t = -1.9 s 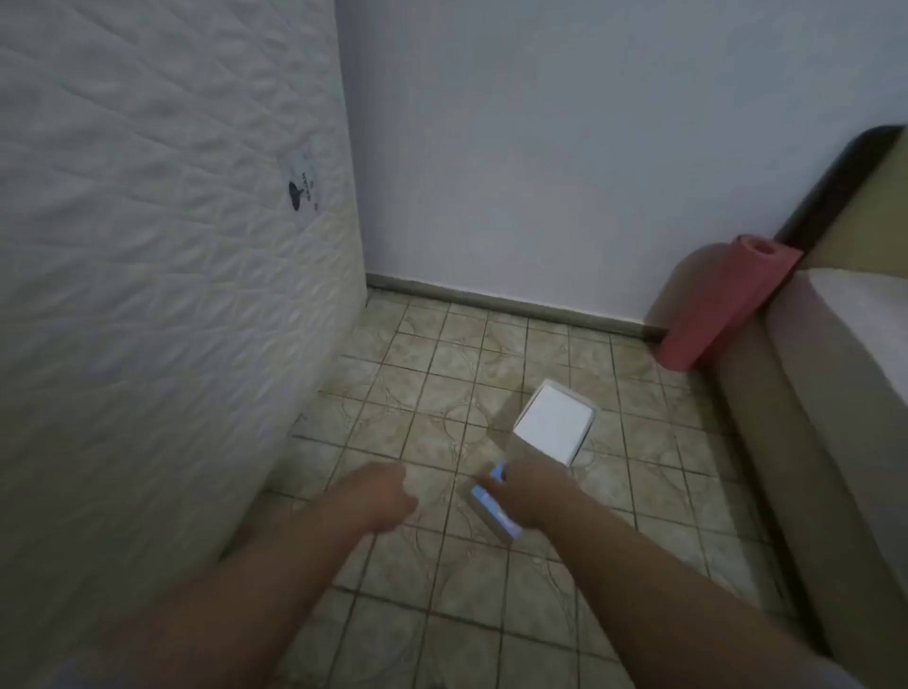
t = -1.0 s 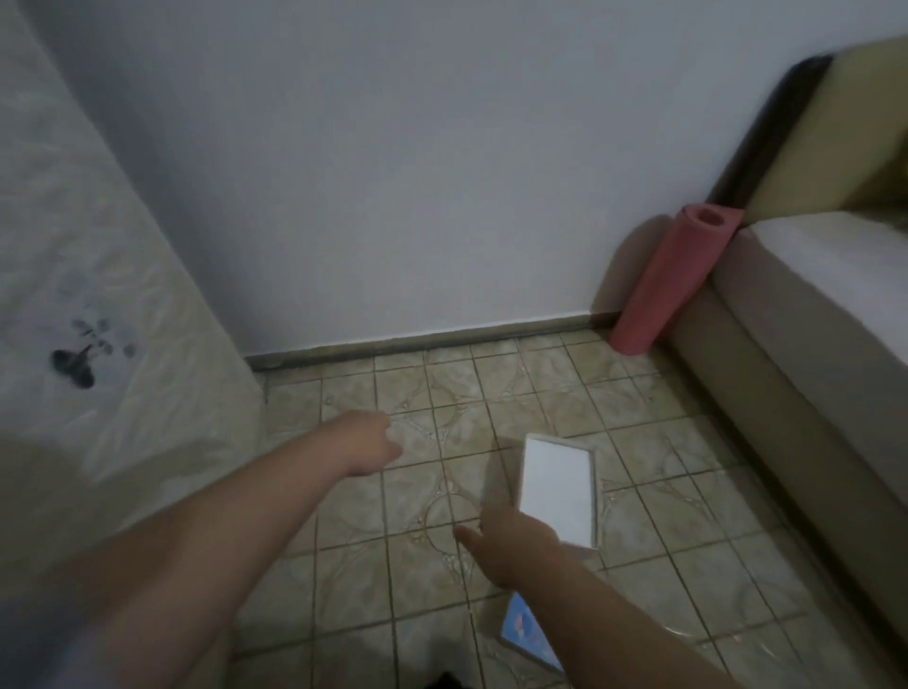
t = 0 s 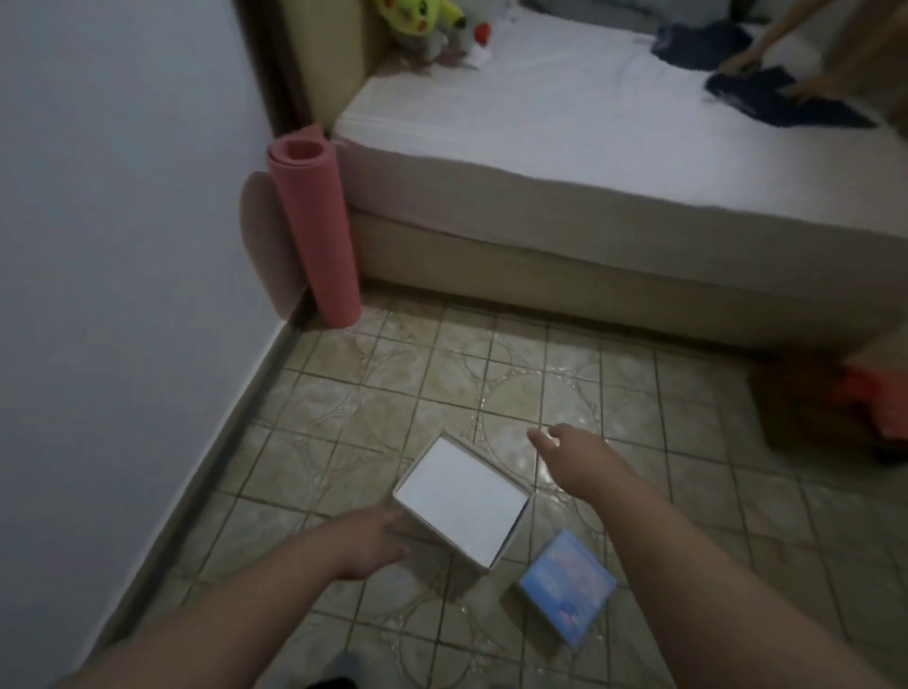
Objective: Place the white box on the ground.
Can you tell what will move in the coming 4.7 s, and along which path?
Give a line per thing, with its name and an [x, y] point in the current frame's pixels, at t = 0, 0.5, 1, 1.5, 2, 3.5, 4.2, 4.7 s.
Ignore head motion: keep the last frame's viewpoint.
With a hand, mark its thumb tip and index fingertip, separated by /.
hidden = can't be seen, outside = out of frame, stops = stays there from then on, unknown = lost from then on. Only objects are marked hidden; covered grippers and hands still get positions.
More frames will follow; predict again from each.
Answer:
white cardboard box: [463, 500] [463, 500] [463, 500] [460, 499] [461, 500] outside outside outside
left hand: [416, 541]/[409, 494] [417, 468]/[410, 431] [429, 473]/[424, 443] [420, 460]/[426, 439] [416, 461]/[425, 441] outside outside outside
right hand: [530, 428]/[549, 427] [515, 518]/[545, 499] [505, 521]/[536, 509] [509, 529]/[527, 510] [509, 528]/[523, 508] [157, 645]/[119, 642] outside outside/[130, 684]

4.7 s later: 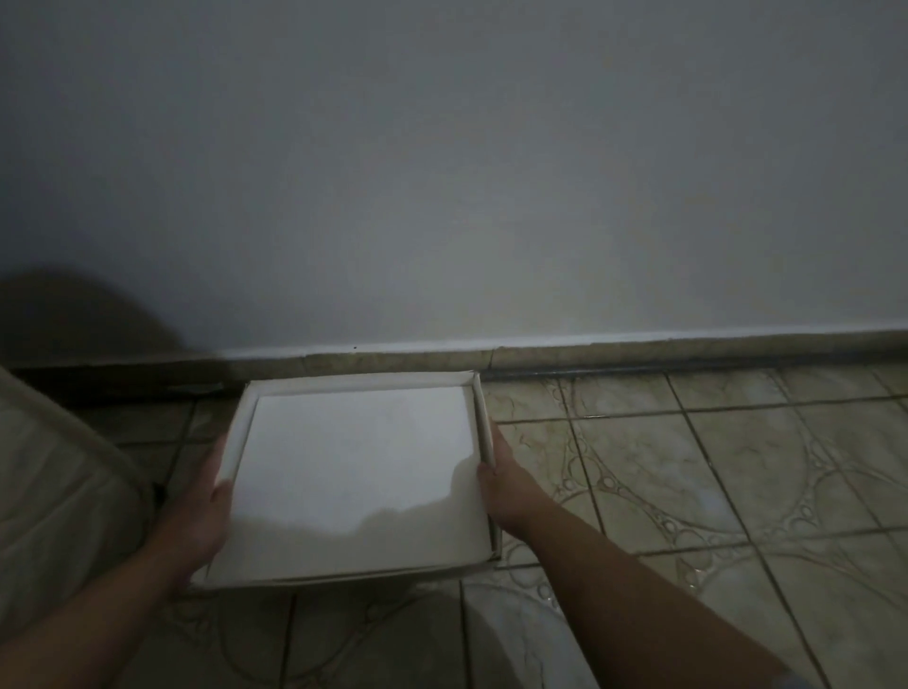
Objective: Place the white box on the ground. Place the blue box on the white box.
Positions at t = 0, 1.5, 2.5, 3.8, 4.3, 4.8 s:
white cardboard box: [355, 479] hidden hidden [348, 531] stops
blue printed box: hidden hidden hidden [320, 428] [333, 448] [341, 448]

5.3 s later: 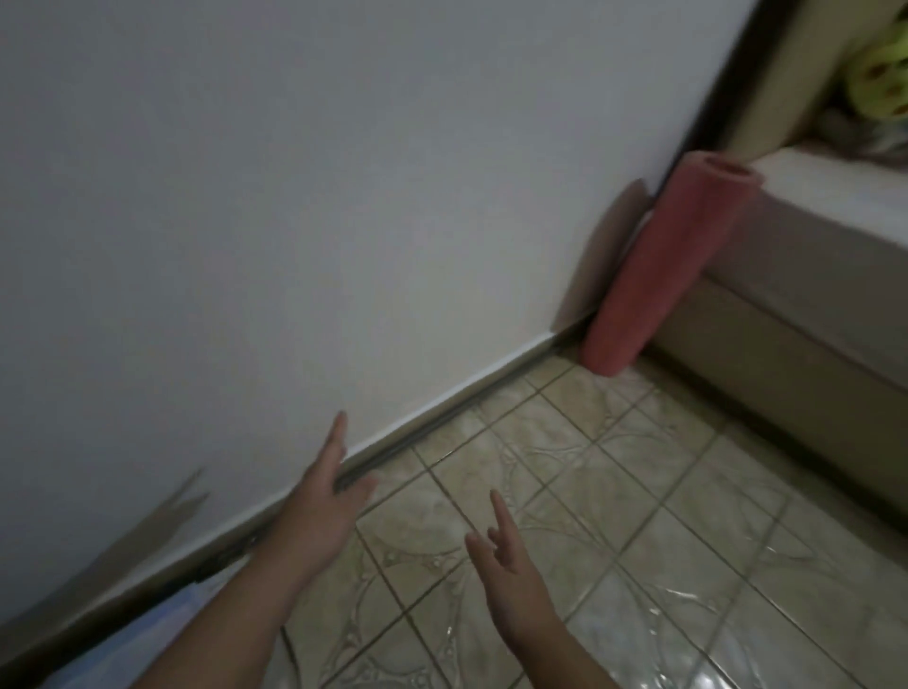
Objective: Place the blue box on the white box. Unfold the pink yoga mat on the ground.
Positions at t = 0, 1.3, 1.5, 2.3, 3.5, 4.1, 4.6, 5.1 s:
pink yoga mat: [670, 263] [670, 263] [670, 263] [666, 261] [718, 333] [876, 451] outside outside
left hand: [377, 469]/[345, 407] [823, 212]/[762, 218] [854, 69]/[814, 91] [737, 131]/[714, 117] [798, 191]/[809, 186] outside outside unknown
right hand: [457, 528]/[487, 482] outside outside/[897, 198] [758, 114]/[756, 130] [878, 195]/[852, 186] outside unknown

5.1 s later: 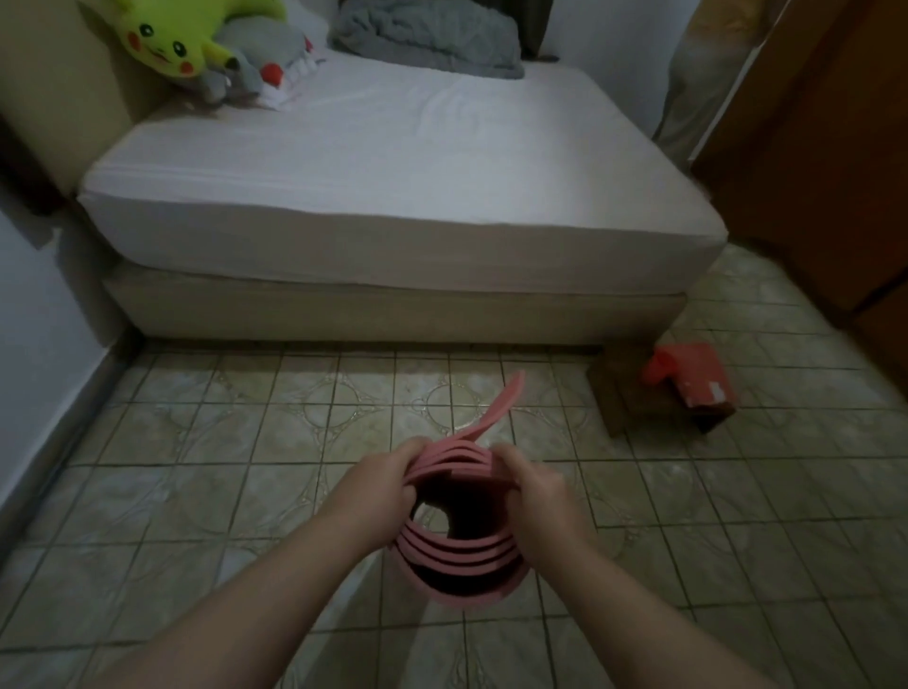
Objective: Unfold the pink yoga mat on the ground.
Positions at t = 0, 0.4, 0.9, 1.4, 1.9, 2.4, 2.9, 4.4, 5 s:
pink yoga mat: [458, 521] [481, 496] [449, 500] [437, 509] [434, 508] [411, 515] [407, 515] [400, 529] [397, 531]
left hand: [406, 480]/[442, 445] [438, 479]/[458, 436] [407, 603]/[427, 554] [435, 616]/[428, 568] [442, 584]/[431, 551] [363, 598]/[345, 557] [414, 584]/[401, 550] [437, 616]/[419, 577] [435, 606]/[420, 574]
right hand: [516, 479]/[487, 446] [531, 472]/[502, 441] [463, 595]/[453, 576] [443, 636]/[433, 597] [435, 609]/[425, 558] [445, 612]/[435, 562] [423, 611]/[416, 558] [451, 601]/[455, 552] [443, 628]/[456, 578]

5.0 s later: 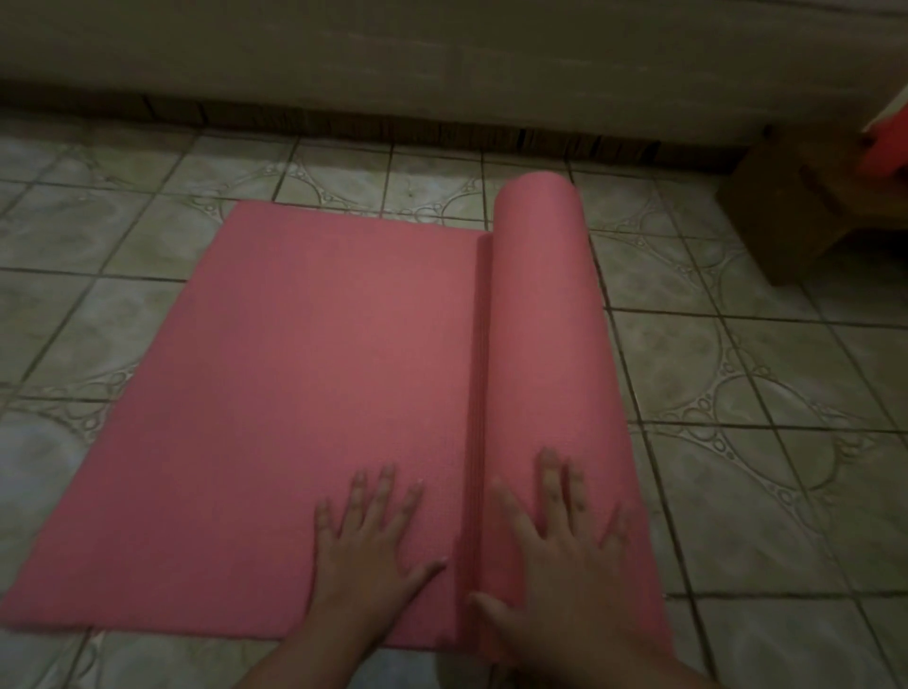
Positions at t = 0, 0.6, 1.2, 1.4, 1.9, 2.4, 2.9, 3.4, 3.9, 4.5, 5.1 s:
pink yoga mat: [376, 412] [349, 417] [371, 419] [378, 423] [330, 422] [321, 436] [321, 426] [293, 428] [313, 442] [322, 448] [303, 443]
left hand: [445, 557]/[415, 489] [399, 555]/[364, 491] [388, 526]/[341, 461] [432, 530]/[385, 451] [364, 549]/[319, 459] [345, 523]/[285, 457] [354, 526]/[289, 452] [253, 527]/[197, 459] [410, 531]/[386, 480] [346, 522]/[319, 471] [373, 531]/[331, 453]
right hand: [467, 618]/[498, 498] [499, 548]/[540, 415] [650, 496]/[654, 426] [591, 500]/[658, 399] [561, 522]/[604, 393] [591, 532]/[637, 433] [581, 506]/[629, 392] [563, 519]/[624, 405] [520, 536]/[540, 431] [630, 541]/[633, 446] [549, 529]/[570, 406]

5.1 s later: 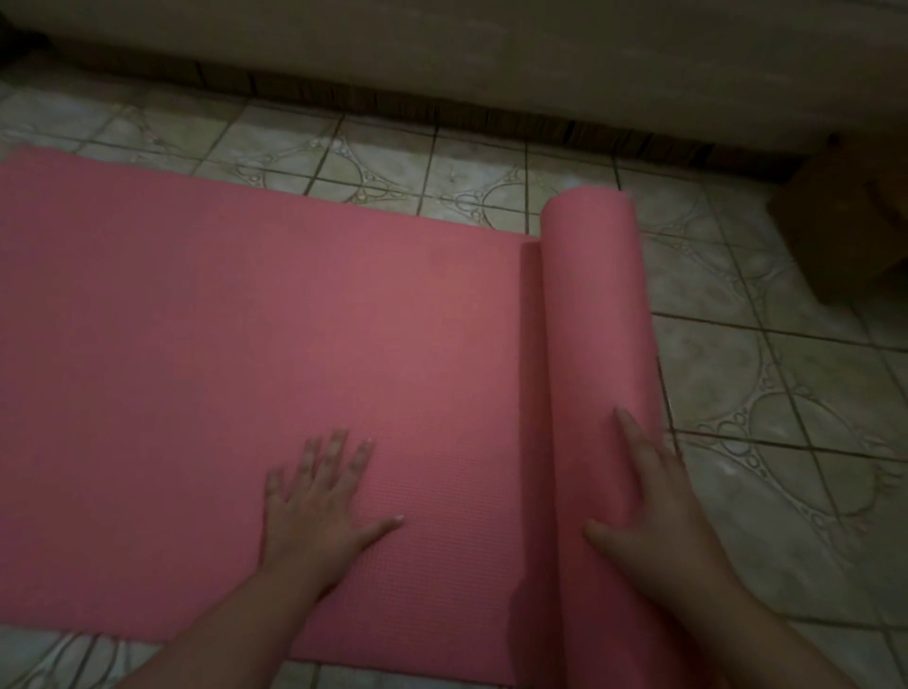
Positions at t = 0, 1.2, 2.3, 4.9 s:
pink yoga mat: [340, 419] [334, 416] [412, 431] hidden
left hand: [401, 512]/[363, 432] [342, 500]/[301, 416] [393, 514]/[339, 424] unknown
right hand: [581, 529]/[616, 408] [590, 497]/[611, 402] [715, 524]/[790, 443] unknown

